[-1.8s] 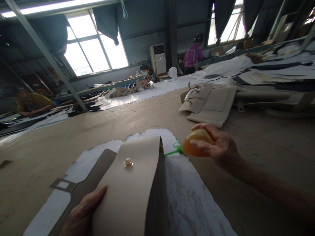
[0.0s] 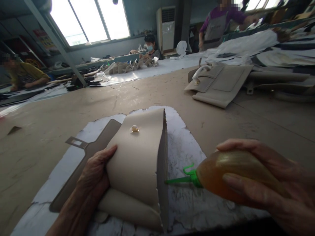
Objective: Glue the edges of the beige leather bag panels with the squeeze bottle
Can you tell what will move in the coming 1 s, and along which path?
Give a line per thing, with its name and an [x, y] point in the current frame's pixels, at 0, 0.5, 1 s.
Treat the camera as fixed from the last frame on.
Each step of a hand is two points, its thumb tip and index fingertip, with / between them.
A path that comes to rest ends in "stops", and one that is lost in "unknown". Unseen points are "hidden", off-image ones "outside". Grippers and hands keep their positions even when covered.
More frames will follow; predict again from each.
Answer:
amber glue squeeze bottle with green nozzle: [236, 177] [249, 206] hidden
right hand: [223, 170]/[221, 151] [234, 193]/[230, 167] unknown

